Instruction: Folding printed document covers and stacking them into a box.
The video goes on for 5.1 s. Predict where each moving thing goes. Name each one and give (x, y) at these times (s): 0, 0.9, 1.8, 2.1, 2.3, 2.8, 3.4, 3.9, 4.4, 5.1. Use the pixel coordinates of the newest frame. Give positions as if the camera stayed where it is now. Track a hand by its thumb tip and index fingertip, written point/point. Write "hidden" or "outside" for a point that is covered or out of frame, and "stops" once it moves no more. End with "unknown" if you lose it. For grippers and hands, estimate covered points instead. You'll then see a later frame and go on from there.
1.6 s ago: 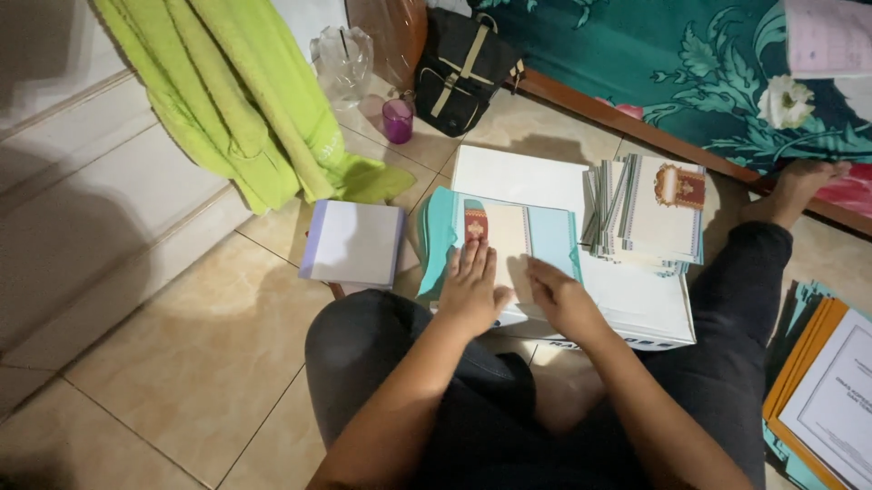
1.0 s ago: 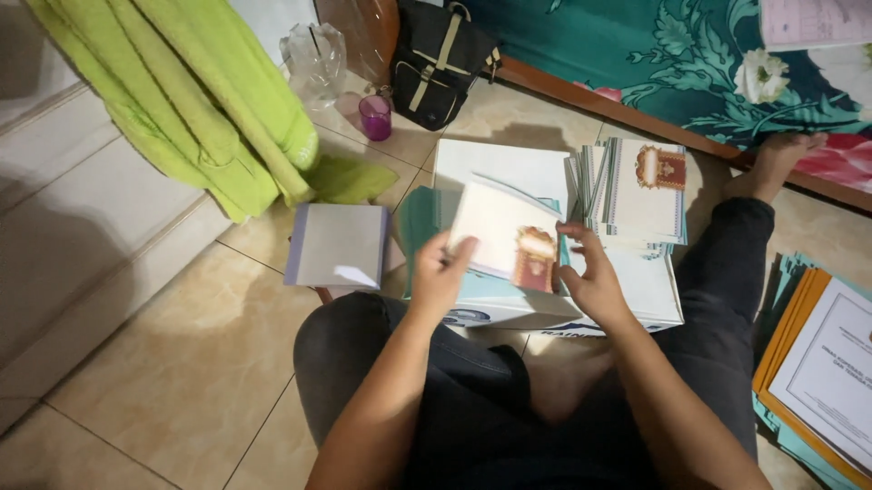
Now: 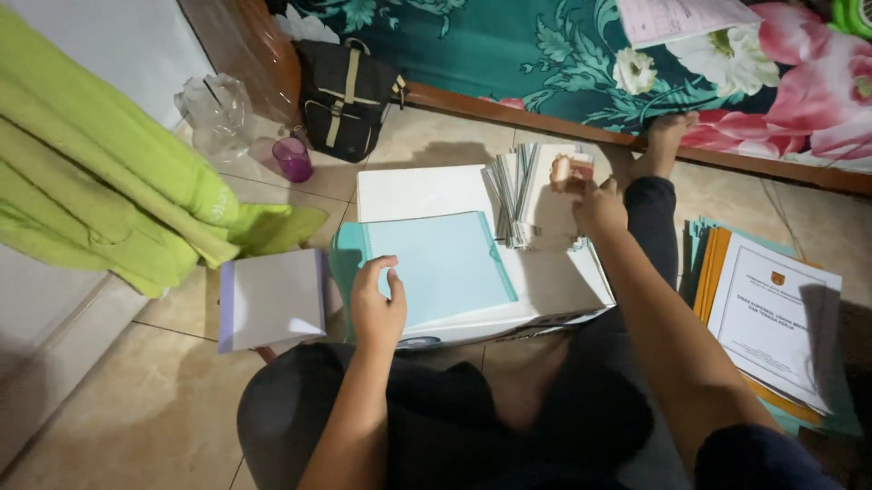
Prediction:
printed document cover: (436, 265) (422, 271) (420, 267) (419, 266) (418, 265) (420, 268) (426, 263) (388, 275) stops
left hand: (392, 272)/(395, 263) (378, 286)/(331, 263) (431, 291)/(434, 272) (428, 295)/(434, 274) (431, 297)/(436, 274) (426, 299)/(440, 280) (429, 291)/(434, 279) (415, 284)/(405, 258) (409, 286)/(402, 259) (367, 284)/(334, 269)
right hand: (575, 204)/(589, 185) (480, 289)/(503, 268) (491, 271)/(490, 253) (494, 270)/(499, 247) (499, 263)/(498, 247) (498, 267)/(499, 252) (502, 262)/(472, 257) (432, 297)/(426, 272) (446, 341)/(444, 304) (413, 277)/(433, 250)

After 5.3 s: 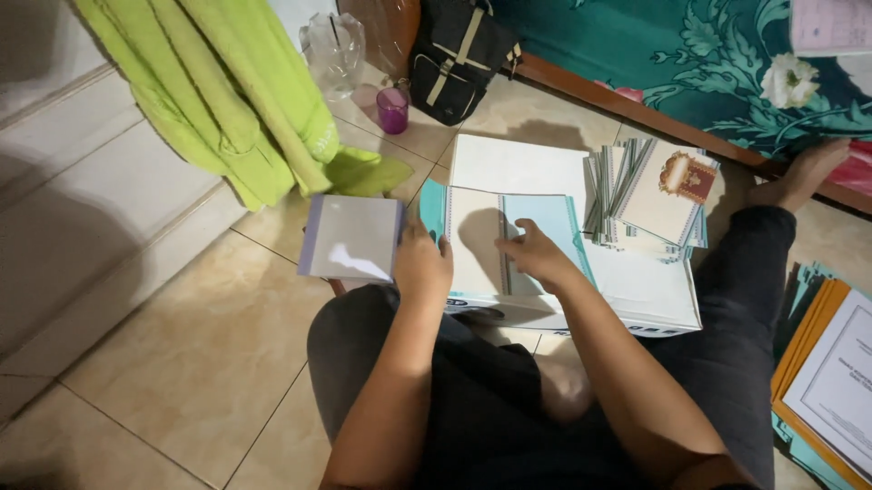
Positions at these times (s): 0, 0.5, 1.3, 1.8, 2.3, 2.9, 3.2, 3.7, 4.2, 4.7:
printed document cover: (478, 241) (472, 239) (532, 211) (512, 240) (508, 236) (556, 223) (659, 184) stops
printed document cover: (549, 226) (549, 226) (549, 226) (549, 226) (549, 226) (549, 226) (605, 234) (589, 237) (533, 233) (486, 238)
left hand: (440, 241)/(413, 219) (483, 312)/(468, 243) (544, 300)/(545, 234) (508, 268)/(507, 237) (534, 295)/(506, 240) (552, 311)/(544, 245) (534, 309)/(532, 262) (514, 302)/(529, 281) (533, 286)/(531, 269) (490, 248)/(489, 221)
right hand: (492, 239)/(520, 226) (519, 241)/(527, 222) (511, 255)/(531, 209) (519, 271)/(527, 241) (542, 292)/(538, 260) (593, 255)/(596, 250) (682, 209)/(692, 188) (613, 244)/(599, 251) (583, 257)/(593, 242) (516, 282)/(510, 264)

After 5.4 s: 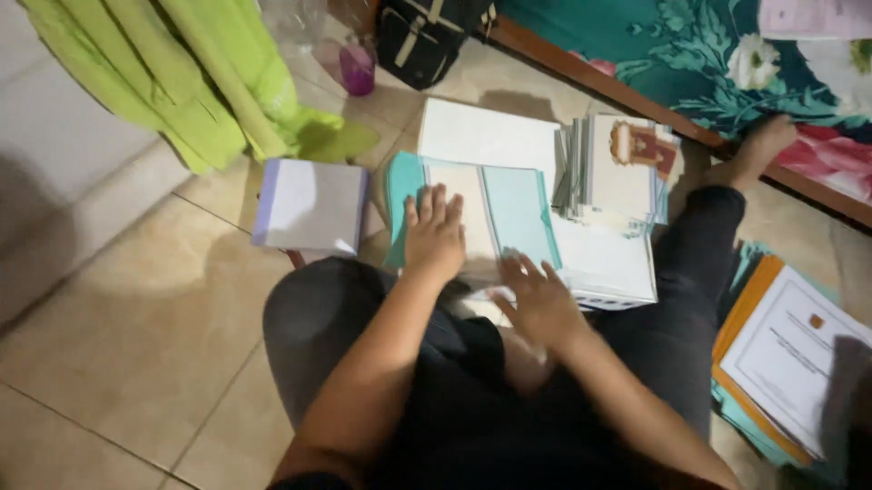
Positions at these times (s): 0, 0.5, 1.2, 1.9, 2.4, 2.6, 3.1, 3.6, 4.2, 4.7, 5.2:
printed document cover: (455, 215) (457, 219) (463, 224) (489, 211) (508, 211) (618, 167) (638, 174) stops
printed document cover: (519, 214) (519, 214) (519, 214) (519, 214) (519, 214) (519, 214) (488, 223) (493, 224) (504, 234) (503, 242) (481, 229)
left hand: (461, 227)/(458, 199) (422, 219)/(391, 202) (455, 230)/(445, 201) (488, 217)/(465, 197) (489, 214)/(472, 198) (464, 234)/(469, 208) (445, 233)/(398, 195) (438, 235)/(399, 200) (438, 237)/(400, 208) (445, 242)/(399, 210) (423, 234)/(402, 208)
right hand: (489, 296)/(502, 262) (472, 253)/(500, 222) (489, 249)/(494, 241) (502, 251)/(501, 233) (546, 234)/(562, 206) (659, 185)/(657, 172) (548, 249)/(561, 238) (528, 258)/(560, 236) (536, 264)/(560, 237) (539, 265)/(550, 223) (491, 296)/(490, 264)

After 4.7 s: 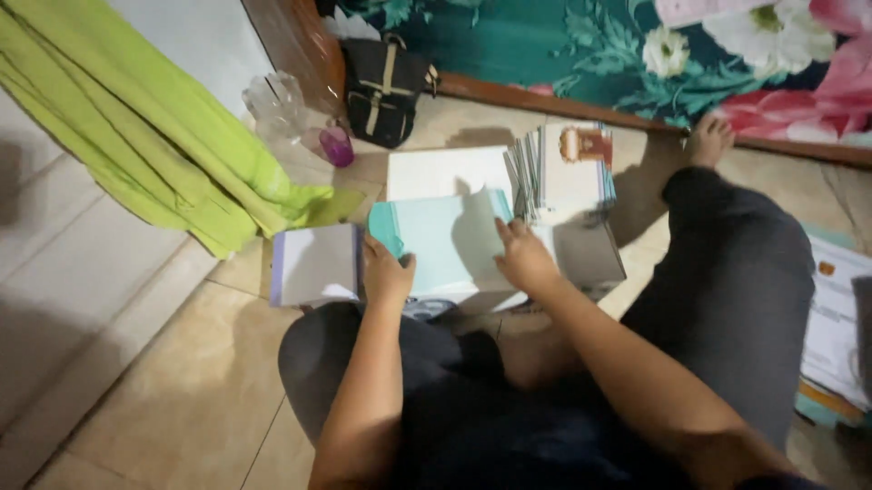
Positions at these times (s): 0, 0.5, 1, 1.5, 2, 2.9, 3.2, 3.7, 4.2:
printed document cover: (450, 242) (420, 234) (423, 240) (462, 214) (405, 229) (390, 230) (398, 231) (430, 196) (561, 149)
left hand: (411, 257)/(366, 239) (388, 253)/(367, 236) (422, 266)/(424, 233) (440, 274)/(428, 238) (433, 271)/(415, 271) (397, 253)/(388, 219) (409, 255)/(390, 218) (418, 245)/(388, 214) (460, 271)/(452, 243)
right hand: (499, 258)/(498, 219) (450, 291)/(446, 265) (445, 263)/(466, 246) (493, 224)/(491, 228) (432, 263)/(435, 244) (433, 248)/(443, 240) (427, 240)/(433, 242) (471, 215)/(472, 212) (566, 176)/(596, 150)

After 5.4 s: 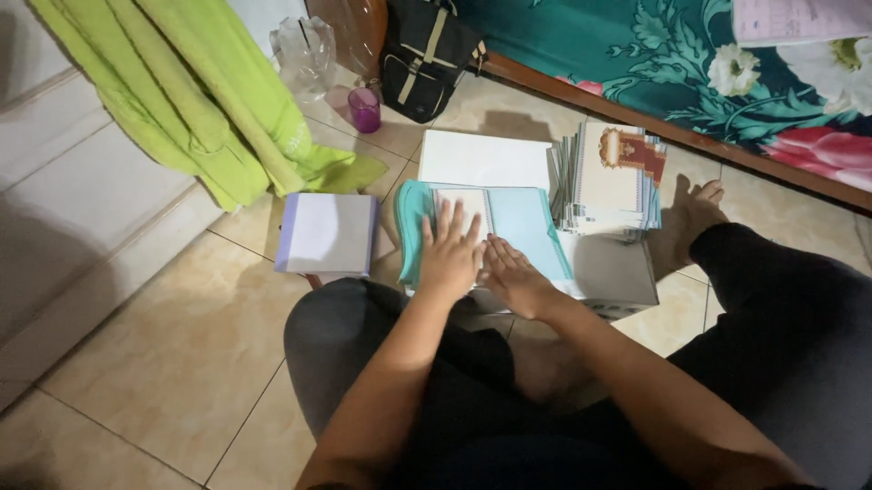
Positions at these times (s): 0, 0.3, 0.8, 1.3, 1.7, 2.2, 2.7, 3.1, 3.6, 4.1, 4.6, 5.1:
printed document cover: (462, 231) (461, 232) (463, 235) (489, 237) (433, 237) (421, 237) (434, 241) (480, 211) (614, 172) (604, 171) stops
printed document cover: (526, 229) (526, 229) (526, 229) (526, 229) (526, 229) (526, 229) (526, 229) (526, 229) (526, 229) (490, 232) (477, 225) (464, 226)
left hand: (480, 246)/(478, 217) (478, 249)/(477, 224) (473, 247)/(465, 217) (459, 244)/(462, 218) (449, 257)/(454, 236) (435, 237)/(434, 207) (424, 239)/(390, 226) (440, 226)/(445, 222) (492, 264)/(482, 232) (495, 271)/(475, 232) (502, 268)/(496, 250) (496, 259)/(491, 243)
right hand: (479, 274)/(487, 242) (473, 250)/(477, 218) (504, 293)/(503, 257) (507, 250)/(514, 239) (465, 239)/(458, 242) (448, 245)/(449, 213) (460, 310)/(470, 266) (502, 241)/(510, 218) (628, 189)/(670, 155) (537, 248)/(565, 241) (551, 205)/(562, 204) (583, 194)/(574, 211)

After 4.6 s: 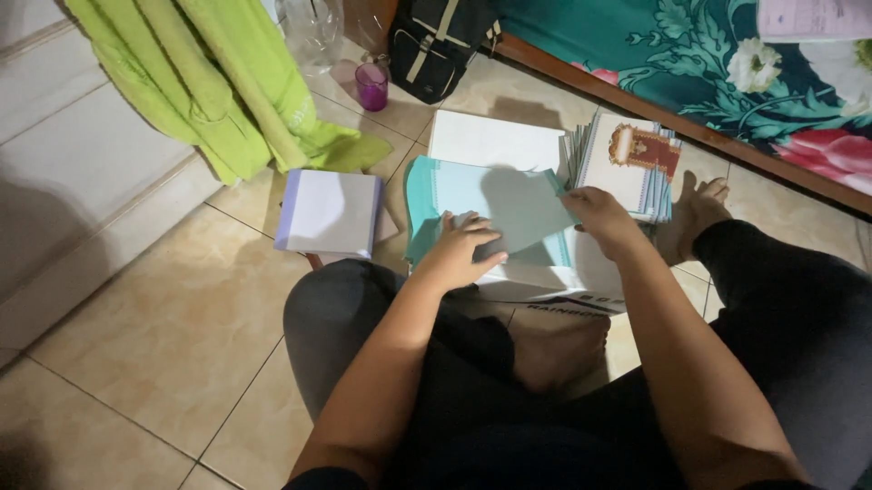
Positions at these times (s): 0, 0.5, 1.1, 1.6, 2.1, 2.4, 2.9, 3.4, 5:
printed document cover: (500, 212) (486, 213) (444, 209) (448, 214) (452, 211) (481, 214) (515, 198) (416, 223) (636, 154)
left hand: (506, 256)/(501, 238) (501, 247)/(496, 229) (490, 240)/(471, 216) (475, 233)/(473, 203) (470, 235)/(477, 201) (479, 239)/(469, 211) (482, 247)/(481, 222) (430, 198)/(432, 172) (478, 228)/(466, 198)
right hand: (561, 194)/(571, 193) (593, 184)/(582, 201) (486, 233)/(485, 210) (479, 211)/(487, 182) (504, 249)/(510, 238) (498, 229)/(505, 223) (528, 201)/(539, 207) (463, 265)/(465, 234) (662, 175)/(678, 162)

